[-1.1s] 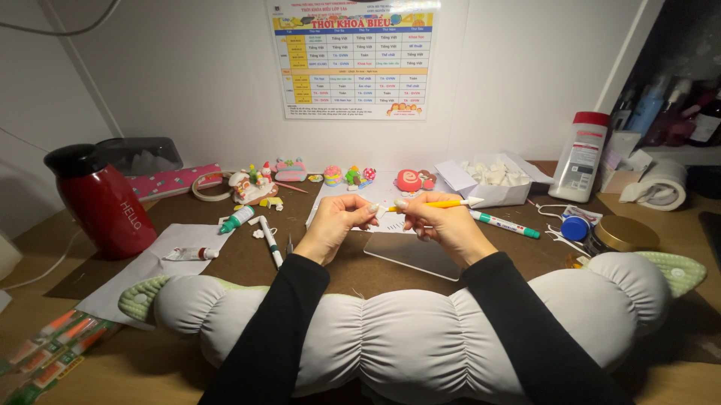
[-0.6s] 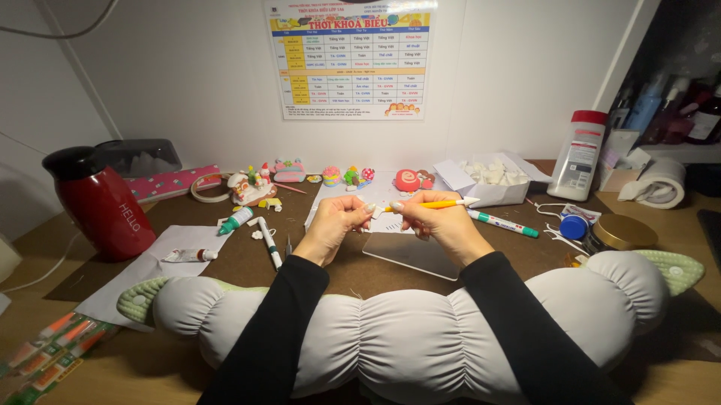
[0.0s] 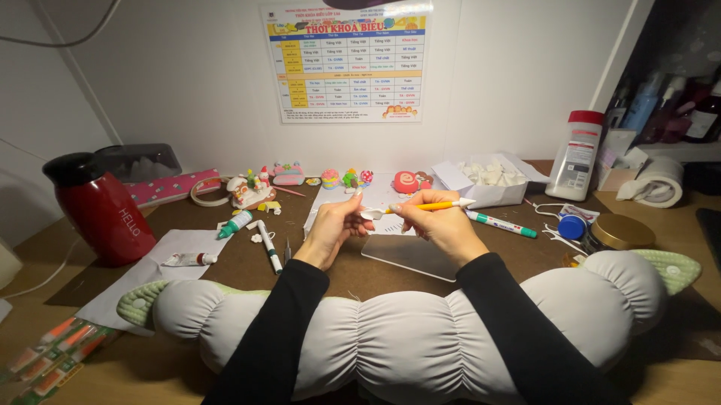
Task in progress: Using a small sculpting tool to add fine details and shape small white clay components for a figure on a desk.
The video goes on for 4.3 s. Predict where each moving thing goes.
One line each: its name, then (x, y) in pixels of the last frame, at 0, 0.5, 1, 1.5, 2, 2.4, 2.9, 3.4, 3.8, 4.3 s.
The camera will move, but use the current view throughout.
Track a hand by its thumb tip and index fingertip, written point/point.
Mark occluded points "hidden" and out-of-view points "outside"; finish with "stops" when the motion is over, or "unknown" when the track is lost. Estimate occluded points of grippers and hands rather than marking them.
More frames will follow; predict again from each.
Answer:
left hand: (361, 192)/(367, 213) (373, 205)/(373, 218) (375, 201)/(372, 215) (369, 216)/(374, 207) (371, 199)/(371, 208) (365, 190)/(372, 204) (377, 202)/(377, 210) (377, 206)/(380, 211) (368, 200)/(374, 208) (372, 207)/(375, 209)
right hand: (397, 208)/(401, 215) (394, 210)/(400, 218) (395, 205)/(402, 217) (405, 195)/(408, 208) (400, 201)/(404, 210) (400, 199)/(404, 210) (398, 202)/(404, 214) (401, 202)/(407, 214) (408, 201)/(414, 209) (402, 211)/(404, 211)

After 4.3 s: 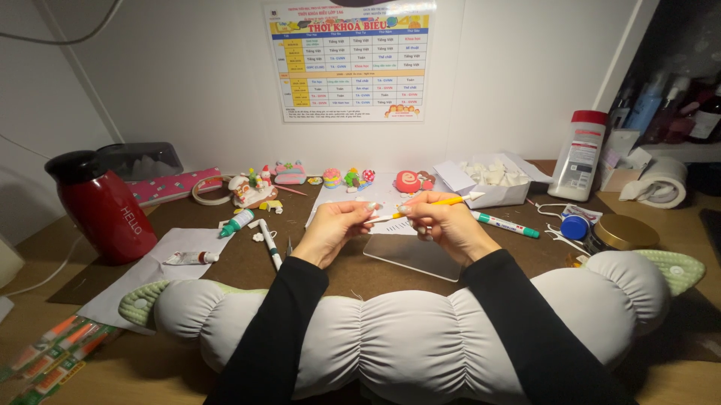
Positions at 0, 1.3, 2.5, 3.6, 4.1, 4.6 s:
small white clay piece: (381, 218) (390, 209) (397, 208) stops
left hand: (374, 206)/(377, 209) (387, 224)/(387, 207) (375, 214)/(386, 209) (380, 214)/(370, 217) (367, 200)/(367, 209) (371, 210)/(375, 210)
right hand: (404, 210)/(406, 211) (416, 193)/(416, 200) (423, 180)/(426, 201) (424, 182)/(425, 202) (422, 186)/(423, 202) (422, 188)/(422, 201)

